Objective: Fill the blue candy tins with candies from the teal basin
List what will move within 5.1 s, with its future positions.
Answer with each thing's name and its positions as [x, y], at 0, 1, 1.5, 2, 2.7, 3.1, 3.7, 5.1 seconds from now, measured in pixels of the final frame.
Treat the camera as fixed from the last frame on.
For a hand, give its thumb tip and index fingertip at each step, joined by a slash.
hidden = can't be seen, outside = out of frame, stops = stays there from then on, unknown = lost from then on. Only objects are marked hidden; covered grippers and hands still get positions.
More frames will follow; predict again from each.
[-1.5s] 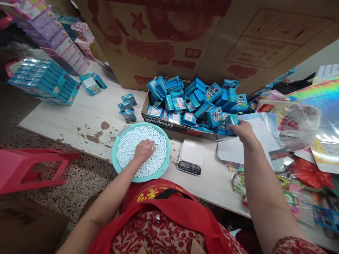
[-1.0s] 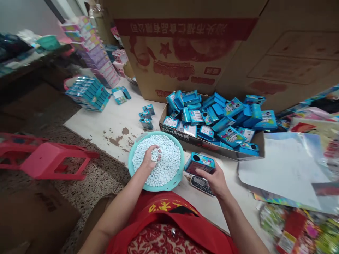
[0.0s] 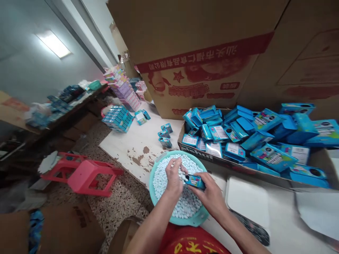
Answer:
blue candy tin: [194, 181] [193, 182] [192, 183] [204, 188] [193, 188] [191, 185] [190, 183] [196, 186]
left hand: [180, 158]/[180, 165] [180, 158]/[182, 164] [180, 163]/[182, 167] [189, 179]/[185, 175] [179, 165]/[179, 168] [180, 162]/[181, 166] [177, 158]/[179, 164] [184, 158]/[185, 162]
right hand: [189, 184]/[191, 177] [189, 184]/[190, 177] [188, 186]/[191, 179] [199, 191]/[202, 182] [189, 190]/[192, 183] [187, 187]/[190, 181] [185, 185]/[188, 178] [191, 186]/[194, 179]

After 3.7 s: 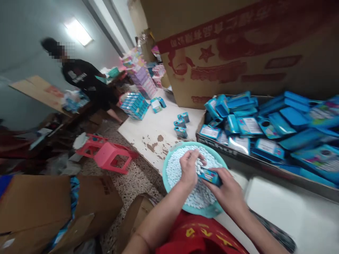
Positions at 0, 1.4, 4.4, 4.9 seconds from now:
blue candy tin: [210, 176] [217, 181] hidden [283, 199]
handful of white candies: [199, 166] [208, 166] hidden [191, 168]
left hand: [197, 148]/[199, 156] [206, 149]/[206, 154] unknown
right hand: [204, 178]/[207, 172] [211, 180]/[215, 173] unknown

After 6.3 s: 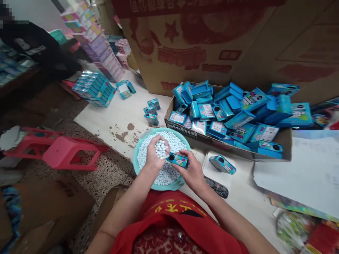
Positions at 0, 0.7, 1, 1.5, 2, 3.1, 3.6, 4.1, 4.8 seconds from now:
left hand: [161, 136]/[161, 141] [164, 139]/[163, 143] [164, 138]/[163, 142] [164, 138]/[163, 142] [165, 139]/[165, 143] [168, 150]/[167, 150] [163, 142]/[160, 144] [163, 138]/[161, 139] [160, 136]/[160, 139]
right hand: [174, 163]/[180, 152] [169, 162]/[172, 152] [168, 162]/[172, 153] [168, 161]/[172, 152] [168, 161]/[173, 153] [178, 161]/[184, 154] [169, 163]/[171, 154] stops

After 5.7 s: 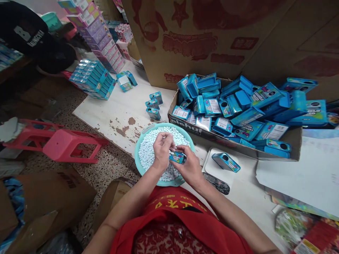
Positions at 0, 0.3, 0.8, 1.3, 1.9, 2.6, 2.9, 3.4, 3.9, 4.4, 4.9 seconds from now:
blue candy tin: [226, 162] [226, 162] [226, 162] [226, 162] [226, 162] [226, 162] [215, 154] [183, 155] [189, 158] [230, 164] [230, 164]
blue candy tin: [177, 157] [184, 154] [192, 161] [193, 159] [216, 166] [267, 193] [267, 193] [267, 193] [267, 193] [267, 193] [262, 191]
handful of white candies: [171, 149] hidden hidden hidden hidden [169, 147] [165, 143] [176, 146] [170, 145] hidden hidden
left hand: [172, 135]/[171, 137] [177, 144]/[178, 145] [177, 145]/[176, 141] [178, 146]/[175, 142] [177, 143]/[177, 141] [172, 137]/[171, 140] [165, 129]/[165, 136] [174, 130]/[172, 139] [169, 129]/[169, 138] [173, 143]/[172, 140] [172, 144]/[171, 143]
right hand: [173, 159]/[177, 147] [179, 157]/[185, 145] [188, 164]/[192, 156] [191, 163]/[199, 159] [213, 169]/[223, 167] [238, 169]/[256, 166] [211, 156]/[217, 150] [180, 157]/[183, 150] [189, 162]/[193, 154] [236, 169]/[249, 165] [259, 187]/[272, 191]

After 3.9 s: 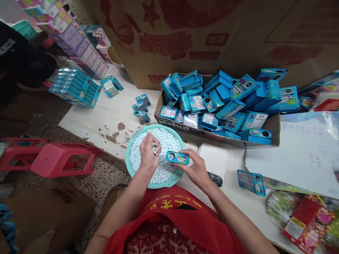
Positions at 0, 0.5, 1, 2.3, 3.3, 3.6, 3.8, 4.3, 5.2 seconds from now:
blue candy tin: [177, 158] [219, 159] [219, 159] [219, 159] [220, 158] [203, 152] [186, 154] [183, 155] [164, 147]
blue candy tin: [252, 183] [252, 183] [250, 180] [123, 123] [124, 125] stops
left hand: [152, 132]/[155, 141] [162, 145]/[161, 142] [160, 146]/[160, 145] [126, 122]/[120, 122] [163, 148]/[165, 146] [167, 138]/[175, 139] [165, 134]/[175, 138] [162, 143]/[164, 142] [149, 141]/[151, 138]
right hand: [176, 163]/[180, 154] [223, 163]/[235, 158] [247, 176]/[259, 178] [238, 166]/[240, 160] [217, 161]/[226, 158] [201, 156]/[205, 149] [183, 157]/[186, 149] [180, 159]/[183, 151] [163, 151]/[170, 145]

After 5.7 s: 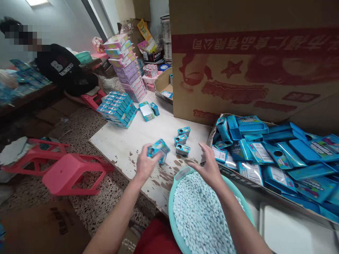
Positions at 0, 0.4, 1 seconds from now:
blue candy tin: [156, 150] [151, 149] [145, 140]
blue candy tin: [164, 155] [164, 155] [152, 143]
left hand: [163, 155]/[157, 148] [155, 154]/[151, 145] [151, 146]/[152, 135]
right hand: [190, 163]/[198, 144] [180, 151]/[177, 137] [174, 148]/[174, 139]

